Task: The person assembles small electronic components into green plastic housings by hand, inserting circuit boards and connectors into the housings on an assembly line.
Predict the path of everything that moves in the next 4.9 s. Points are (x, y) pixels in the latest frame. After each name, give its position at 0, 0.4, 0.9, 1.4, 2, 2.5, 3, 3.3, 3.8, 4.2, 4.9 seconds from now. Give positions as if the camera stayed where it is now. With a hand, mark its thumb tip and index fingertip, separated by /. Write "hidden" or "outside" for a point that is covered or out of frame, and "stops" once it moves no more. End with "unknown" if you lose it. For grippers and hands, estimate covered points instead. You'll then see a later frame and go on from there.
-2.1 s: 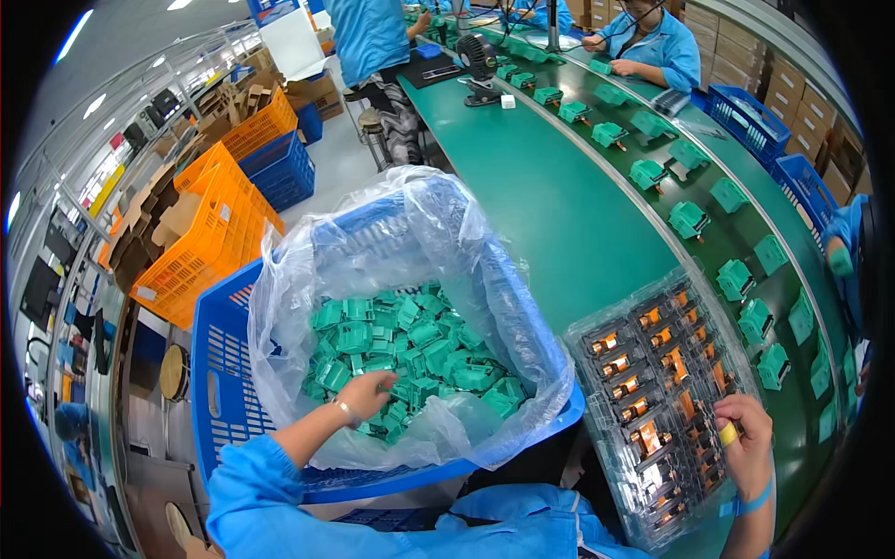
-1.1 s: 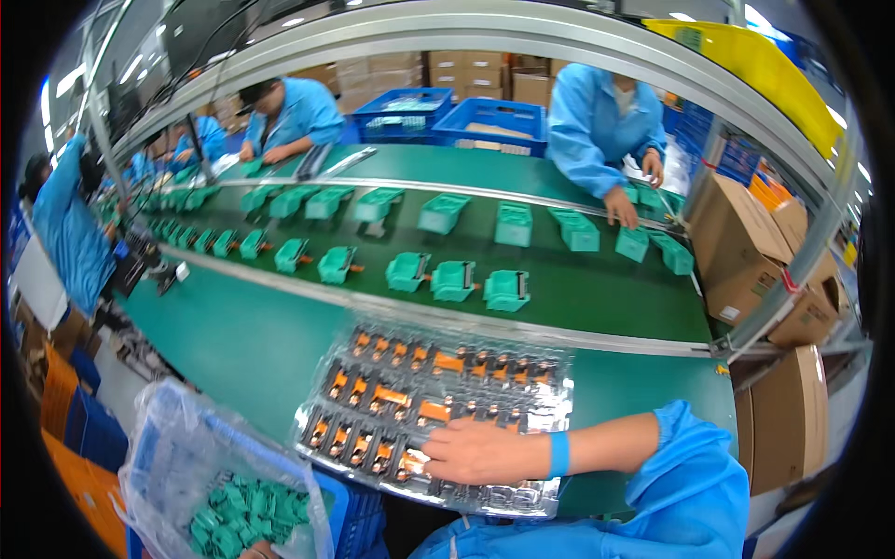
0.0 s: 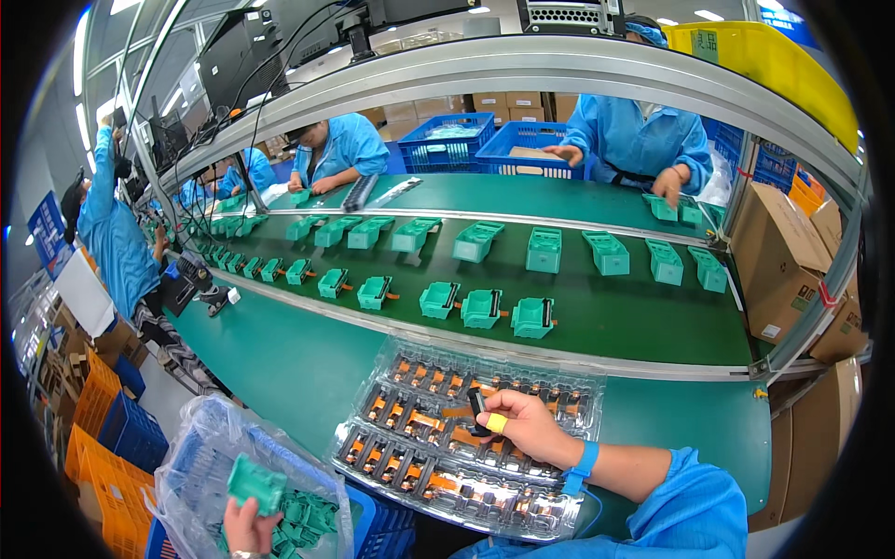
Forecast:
green plastic housing: (256, 484) (415, 431) (436, 444) (453, 456) (478, 449) (588, 321) (547, 322) stops
black component with orange ribbon cable: (477, 409) (506, 402) (470, 426) (475, 438) (500, 430) (605, 315) (563, 317) stops
black component with orange ribbon cable: hidden hidden hidden hidden hidden hidden hidden hidden (445, 421) (461, 411) (468, 426)
left hand: (254, 503)/(253, 489) (410, 461)/(406, 435) (444, 476)/(429, 453) (459, 486)/(441, 466) (475, 491)/(458, 461) (458, 482)/(444, 458) (371, 451)/(361, 440) (267, 514)/(262, 506) (310, 551)/(300, 543) (328, 542)/(325, 534) (236, 528)/(218, 519)
right hand: (480, 420)/(477, 415) (509, 413)/(509, 398) (480, 438)/(481, 426) (485, 449)/(483, 436) (513, 437)/(512, 421) (601, 317)/(606, 314) (526, 418)/(518, 412) (449, 431)/(439, 419) (438, 417)/(447, 407) (462, 424)/(464, 407) (464, 423)/(464, 425)

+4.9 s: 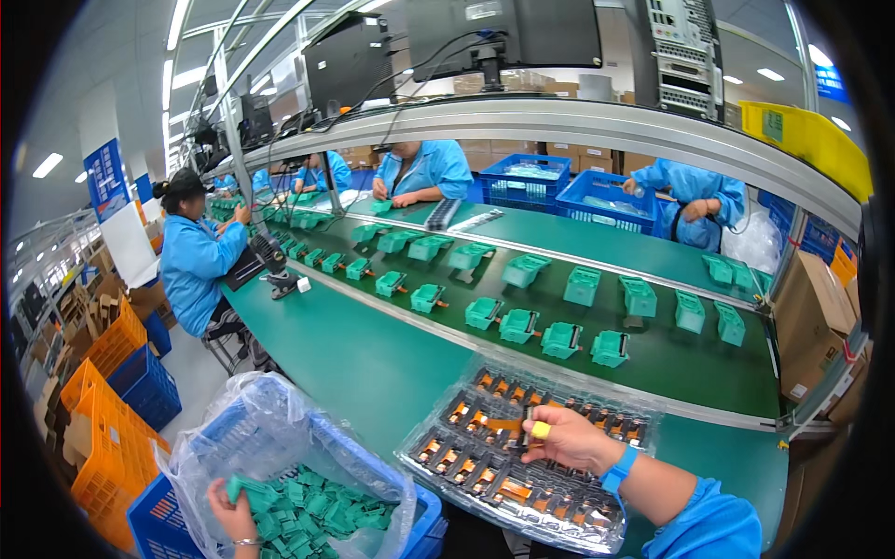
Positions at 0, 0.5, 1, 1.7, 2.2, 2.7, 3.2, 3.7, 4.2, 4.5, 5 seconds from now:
green plastic housing: (252, 493) (476, 442) (494, 431) (512, 441) (525, 448) (545, 451) (606, 425) (639, 362) (617, 363) stops
black component with orange ribbon cable: (527, 426) (566, 381) (557, 413) (549, 422) (549, 434) (581, 435) (626, 413) (654, 358) (631, 359) stops
left hand: (246, 498)/(230, 485) (457, 437)/(461, 426) (498, 455)/(469, 418) (517, 469)/(491, 426) (528, 477)/(503, 433) (539, 481)/(511, 432) (525, 474)/(517, 445) (520, 466)/(513, 443) (425, 477)/(420, 459) (307, 533)/(295, 522) (327, 515)/(324, 499)
right hand: (525, 422)/(523, 426) (561, 378)/(552, 378) (554, 426)/(557, 412) (544, 438)/(547, 429) (547, 447)/(548, 436) (574, 450)/(577, 437) (624, 439)/(623, 430) (648, 359)/(651, 362) (645, 365)/(645, 360) (597, 435)/(594, 431) (592, 466)/(596, 463)

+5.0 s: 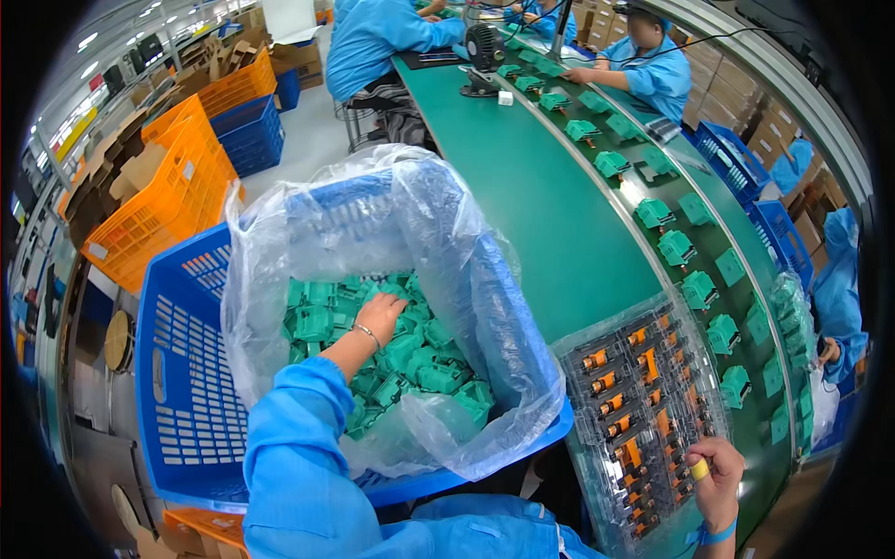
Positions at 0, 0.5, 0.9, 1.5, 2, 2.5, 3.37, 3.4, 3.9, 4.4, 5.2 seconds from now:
green plastic housing: hidden (383, 295) (389, 292) (666, 426) (600, 351) (600, 360) (628, 399) (629, 400) (631, 413) (638, 431) (719, 465)
black component with orange ribbon cable: hidden hidden hidden hidden hidden (659, 342) (712, 418) (710, 419) (687, 416) (675, 436) (736, 472)
left hand: (390, 321)/(400, 303) (382, 327)/(388, 318) (393, 319)/(377, 274) (629, 425)/(654, 372) (591, 372)/(589, 357) (585, 375)/(586, 359) (608, 425)/(610, 403) (608, 427)/(611, 405) (612, 442)/(614, 420) (620, 459)/(620, 439) (614, 459)/(630, 415)
right hand: (692, 455)/(694, 455) (687, 480)/(690, 474) (678, 466)/(677, 457) (671, 429)/(669, 389) (675, 362)/(671, 343) (635, 348)/(646, 349) (682, 432)/(693, 418) (681, 431)/(692, 418) (664, 426)/(666, 414) (657, 436)/(662, 424) (700, 486)/(711, 480)

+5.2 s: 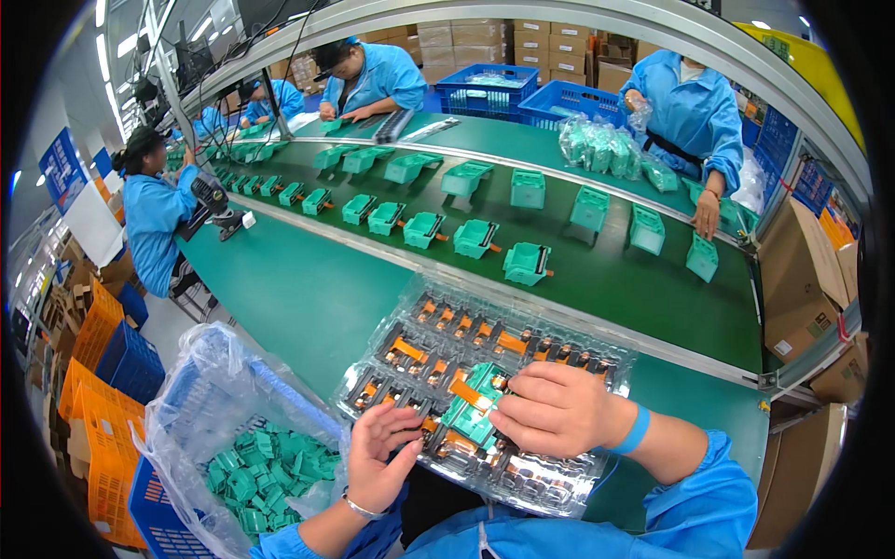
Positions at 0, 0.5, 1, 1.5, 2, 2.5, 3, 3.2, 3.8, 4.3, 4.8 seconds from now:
green plastic housing: (477, 402) (598, 280) (561, 283) stops
green plastic housing: hidden hidden hidden hidden hidden hidden (260, 428) (387, 418) (461, 417) (433, 391) (436, 395)
black component with orange ribbon cable: (501, 398) (618, 277) (580, 280) stops
black component with orange ribbon cable: hidden hidden hidden hidden (401, 358) (401, 354) (443, 333) (445, 347) (455, 366) (511, 344) (495, 373)
left hand: (419, 447)/(390, 406) (398, 437)/(372, 407) (344, 425)/(321, 401) (244, 471)/(236, 464) (286, 445)/(271, 437) (273, 460)/(262, 447) (233, 447)/(253, 423) (340, 429)/(387, 411) (454, 435)/(445, 403) (422, 418)/(421, 407) (441, 429)/(422, 417)
right hand: (513, 422)/(506, 414) (616, 282)/(620, 282) (595, 278)/(601, 270) (399, 375)/(395, 346) (401, 374)/(412, 343) (401, 356)/(406, 336) (462, 339)/(454, 328) (457, 373)/(439, 343) (471, 404)/(455, 377) (504, 357)/(494, 334) (496, 389)/(496, 366)

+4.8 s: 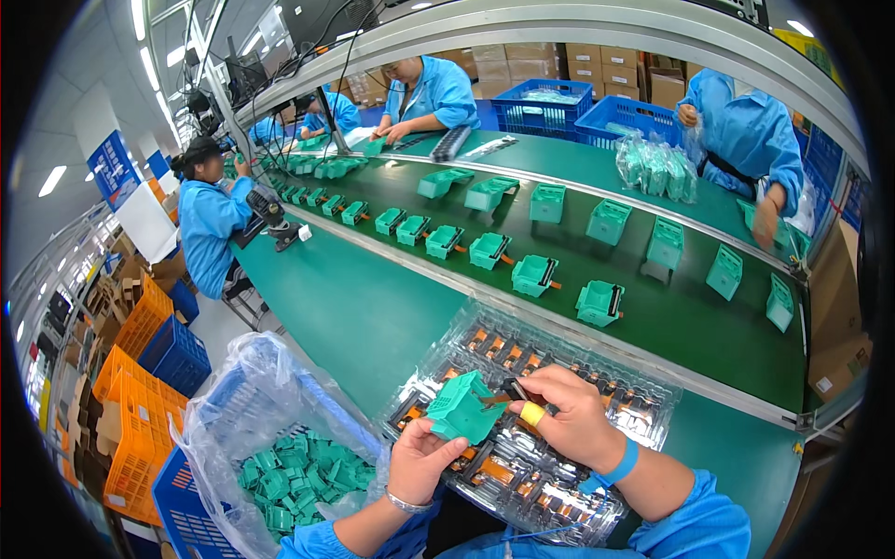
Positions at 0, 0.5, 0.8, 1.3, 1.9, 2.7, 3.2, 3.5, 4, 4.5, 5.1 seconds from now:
green plastic housing: (463, 408) (479, 420) (484, 428) (498, 441) (633, 406) (670, 325) (640, 330) stops
black component with orange ribbon cable: (515, 393) (511, 401) (511, 411) (536, 432) (666, 392) (689, 322) (658, 327) stops
black component with orange ribbon cable: hidden hidden hidden hidden hidden hidden hidden (489, 484) (536, 469) (529, 459) (547, 464)
left hand: (460, 441)/(444, 427) (474, 456)/(457, 438) (476, 460)/(460, 443) (491, 475)/(475, 450) (473, 455)/(463, 432) (466, 445)/(459, 431) (293, 479)/(288, 472) (289, 510)/(284, 506) (284, 489)/(276, 486) (282, 497)/(267, 490) (294, 494)/(293, 493)
right hand: (515, 408)/(518, 386) (514, 412)/(519, 397) (511, 421)/(520, 406) (532, 438)/(539, 421) (663, 401)/(666, 391) (684, 317)/(692, 317) (514, 491)/(509, 478) (485, 486)/(496, 472) (532, 480)/(543, 466) (521, 471)/(543, 434) (544, 477)/(533, 443)

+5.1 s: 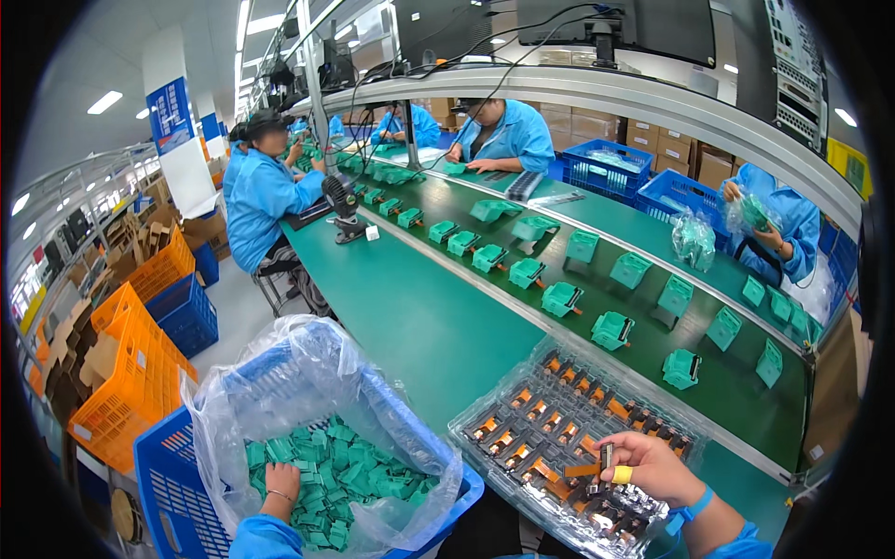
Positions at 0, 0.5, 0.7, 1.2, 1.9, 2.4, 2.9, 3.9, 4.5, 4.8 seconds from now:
green plastic housing: (280, 454) (332, 438) (462, 431) (548, 440) (560, 457) (572, 466) (662, 447) (700, 384) stops
black component with orange ribbon cable: (606, 464) (610, 451) (621, 432) (615, 433) (592, 443) (600, 456) (681, 444) (715, 384) stops
left hand: (294, 477)/(293, 476) (326, 450)/(323, 432) (459, 449)/(466, 429) (540, 467)/(534, 449) (552, 483)/(545, 465) (563, 497)/(556, 477) (553, 487)/(550, 462) (535, 472)/(534, 459) (302, 509)/(290, 501) (287, 522)/(277, 514)
right hand: (602, 475)/(594, 446) (609, 457)/(607, 453) (622, 436)/(619, 432) (613, 450)/(616, 434) (592, 455)/(598, 443) (596, 468)/(604, 454) (675, 467)/(679, 459) (715, 385)/(720, 380) (586, 492)/(573, 476) (565, 476)/(551, 466)

